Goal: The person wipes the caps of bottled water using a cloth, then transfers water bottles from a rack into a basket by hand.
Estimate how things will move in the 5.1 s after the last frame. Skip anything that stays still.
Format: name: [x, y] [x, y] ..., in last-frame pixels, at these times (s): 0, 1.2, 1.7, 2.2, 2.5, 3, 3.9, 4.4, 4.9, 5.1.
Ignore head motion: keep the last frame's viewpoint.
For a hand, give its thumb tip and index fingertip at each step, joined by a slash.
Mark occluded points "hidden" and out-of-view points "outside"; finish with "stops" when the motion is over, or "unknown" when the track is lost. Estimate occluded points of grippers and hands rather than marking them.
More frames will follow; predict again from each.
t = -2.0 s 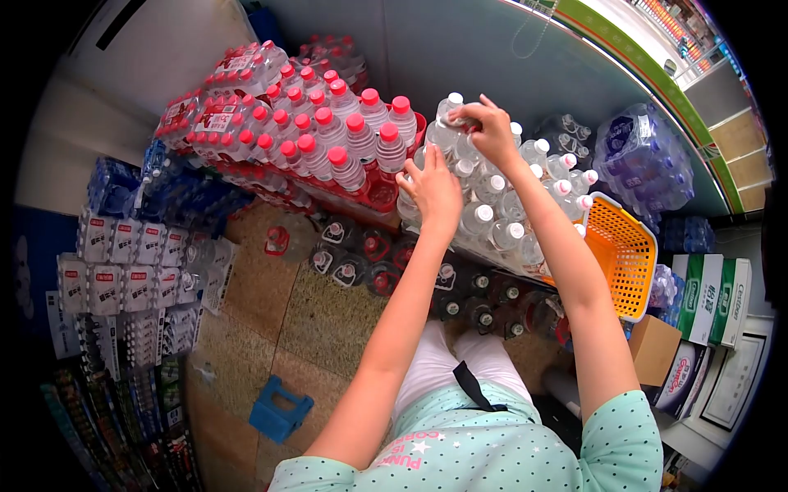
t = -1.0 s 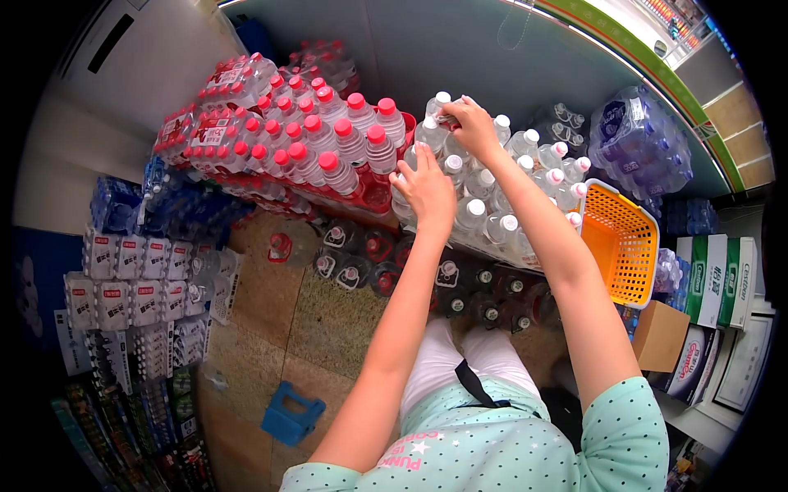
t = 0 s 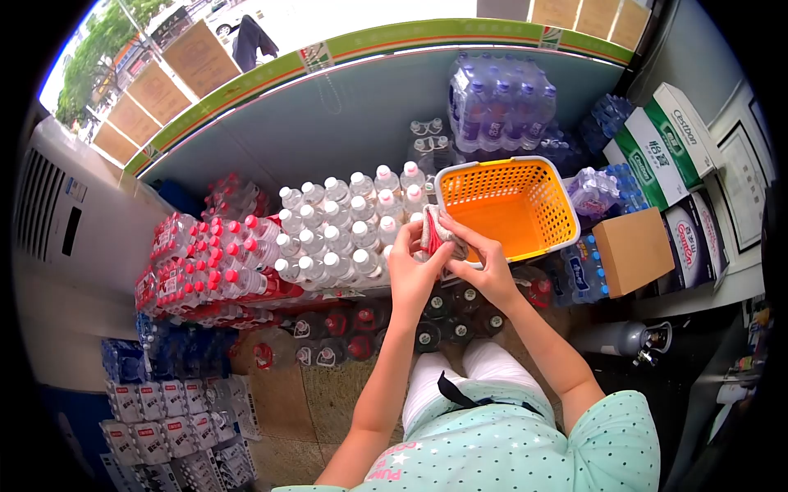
white cloth with red trim: [436, 234] [556, 225] [555, 232] [558, 231] [572, 228] stops
clear water bottle with pink-white cap: hidden [424, 258] [424, 258] [424, 258] [424, 258] [424, 258] [424, 261] [422, 266] [452, 246] [498, 226]
left hand: [451, 244]/[432, 223] [565, 219]/[571, 209] [573, 248]/[581, 227] [576, 255]/[580, 228] [559, 263]/[556, 237] [466, 286]/[444, 268] [423, 289]/[403, 268] [414, 299]/[394, 276] [450, 284]/[426, 263] [470, 273]/[448, 251]
right hand: [450, 264]/[444, 220] [598, 208]/[593, 199] [597, 243]/[589, 236] [589, 250]/[586, 230] [588, 239]/[585, 225] [471, 269]/[464, 243] [415, 260]/[422, 244] [415, 259]/[425, 248] [451, 233]/[459, 220] [498, 209]/[507, 197]

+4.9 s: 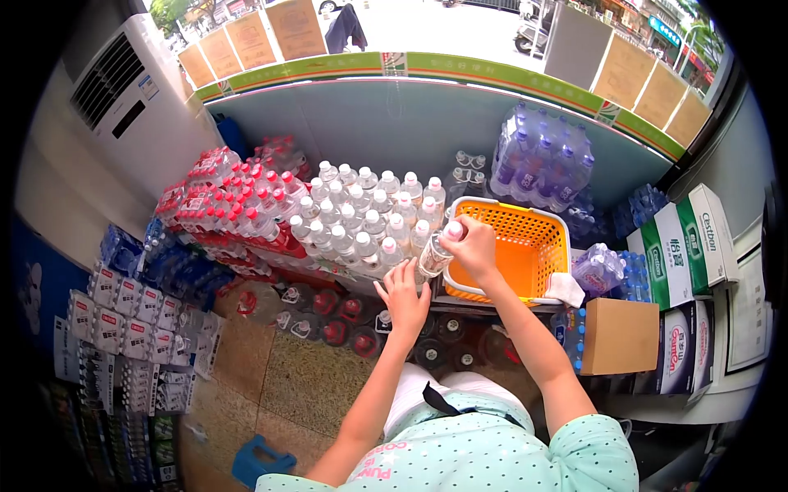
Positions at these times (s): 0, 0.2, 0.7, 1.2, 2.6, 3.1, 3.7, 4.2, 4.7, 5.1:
clear water bottle with pink-white cap: [438, 251] [480, 245] [523, 261] [484, 269] [462, 269] [460, 267] [466, 263] stops
clear water bottle with pink-white cap: [420, 239] [420, 239] [420, 239] [420, 239] [420, 239] [420, 239] [420, 241] [421, 243] [438, 219] [489, 224]
left hand: [426, 286]/[412, 260] [447, 283]/[435, 257] [486, 318]/[476, 283] [471, 324]/[470, 283] [463, 323]/[469, 283] [466, 325]/[464, 283] [439, 313]/[419, 278] [431, 316]/[410, 283] [436, 313]/[418, 280] [460, 309]/[447, 274]
right hand: [439, 238]/[451, 231] [482, 228]/[495, 222] [526, 252]/[535, 247] [488, 262]/[493, 258] [467, 264]/[472, 259] [461, 254]/[470, 242] [417, 234]/[425, 223] [419, 232]/[426, 227] [444, 208]/[452, 201] [500, 209]/[510, 201]

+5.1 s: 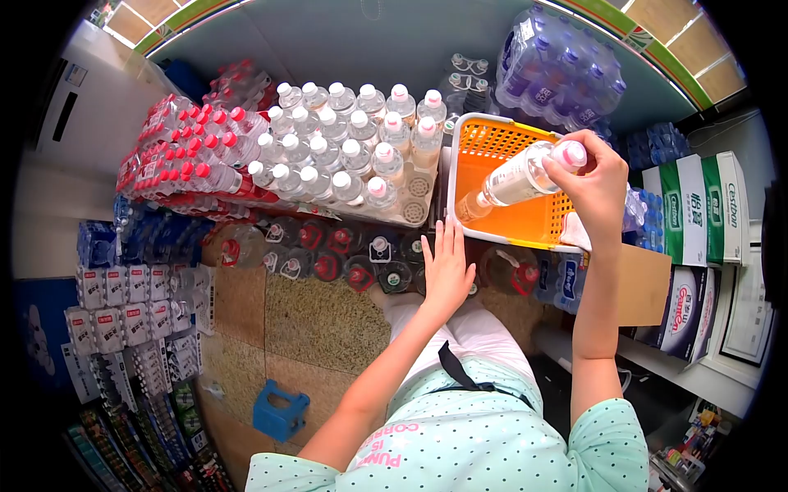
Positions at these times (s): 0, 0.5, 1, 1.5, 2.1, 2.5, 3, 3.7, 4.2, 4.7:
clear water bottle with pink-white cap: [523, 176] [541, 189] [497, 177] [475, 178] stops
clear water bottle with pink-white cap: [383, 197] [383, 197] [383, 197] [383, 197] [383, 197] [383, 197] [381, 196] [385, 193] [520, 148] [520, 149]
left hand: [472, 265]/[455, 222] [477, 275]/[470, 231] stops
right hand: [545, 160]/[560, 149] [552, 181]/[564, 174] [503, 171]/[512, 165] [478, 172]/[485, 165] [476, 178]/[485, 164] [443, 171]/[447, 149] [372, 198]/[378, 178] [383, 187]/[393, 168] [538, 129]/[553, 113] [527, 142]/[536, 132]

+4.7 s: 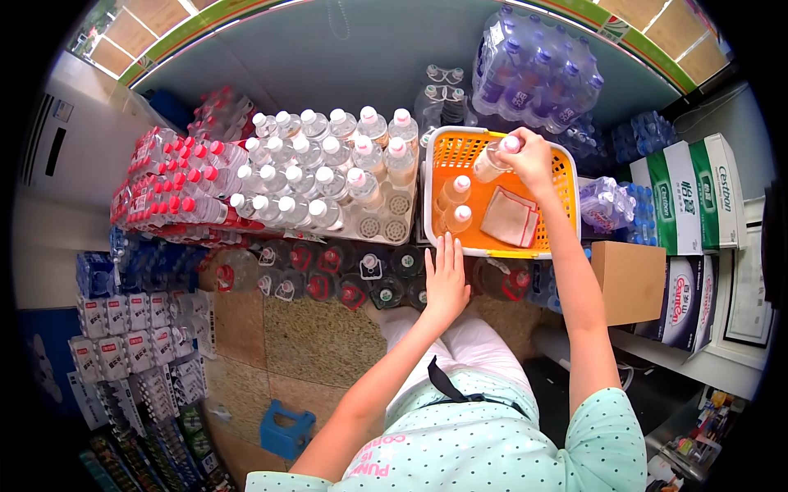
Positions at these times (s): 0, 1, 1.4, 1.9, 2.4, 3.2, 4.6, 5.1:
white cloth with red trim: [510, 218] [510, 218] [510, 218] [508, 217] [511, 219] [566, 210] [574, 222] [567, 230]
clear water bottle with pink-white cap: [494, 160] [449, 166] [455, 164] stops
right hand: [498, 153]/[508, 141] [450, 162]/[459, 151] [452, 164]/[463, 152] [511, 212]/[509, 195] [498, 194]/[496, 189] [591, 212]/[597, 211] [571, 237]/[583, 220] [503, 238]/[510, 215]

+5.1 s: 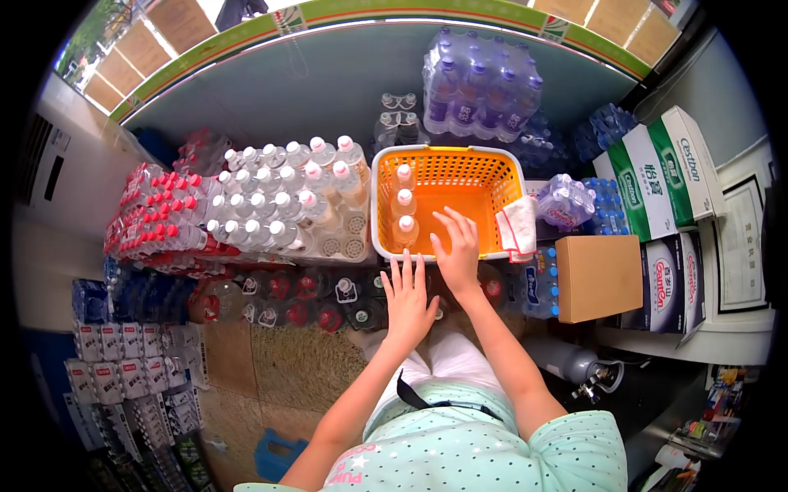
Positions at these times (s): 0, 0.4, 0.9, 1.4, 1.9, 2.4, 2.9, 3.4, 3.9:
clear water bottle with pink-white cap: [318, 209] [318, 209] [314, 210] [313, 211] [315, 166] [446, 185] [428, 188] stops
left hand: [436, 299]/[418, 256] [370, 294]/[341, 261] [335, 286]/[306, 256] unknown
right hand: [435, 237]/[437, 214] [338, 237]/[332, 215] [309, 209]/[312, 191] [308, 204]/[316, 193] [315, 146]/[333, 131] [447, 167]/[462, 156] [433, 183]/[437, 176] [428, 180]/[431, 175] [429, 175]/[431, 169]

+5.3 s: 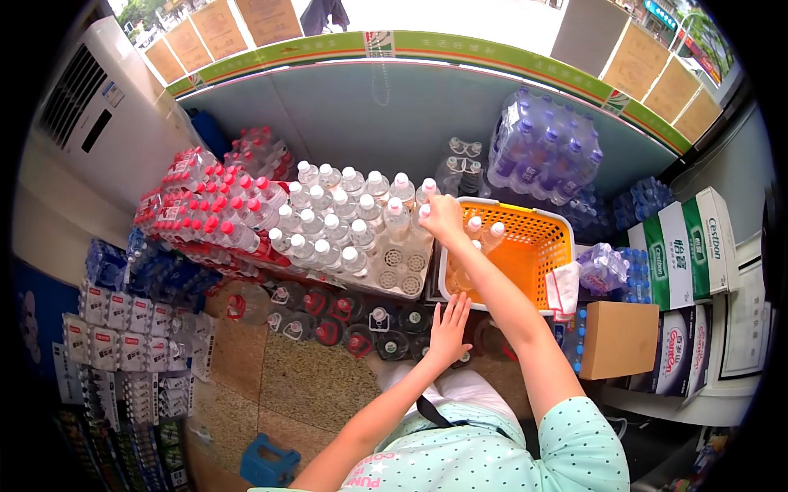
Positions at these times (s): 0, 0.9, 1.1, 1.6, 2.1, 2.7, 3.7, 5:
clear water bottle with pink-white cap: [422, 226] [523, 263] [511, 266] [490, 264] [488, 260] hidden hidden [497, 256]
clear water bottle with pink-white cap: [426, 193] [426, 193] [426, 193] [426, 193] [426, 193] [426, 193] [426, 202] [524, 275]
right hand: [423, 216]/[427, 206] [529, 252]/[540, 246] [514, 258]/[526, 252] [492, 258]/[499, 254] [491, 256]/[497, 251] [469, 234]/[481, 220] [427, 190]/[431, 184] [531, 271]/[542, 263]

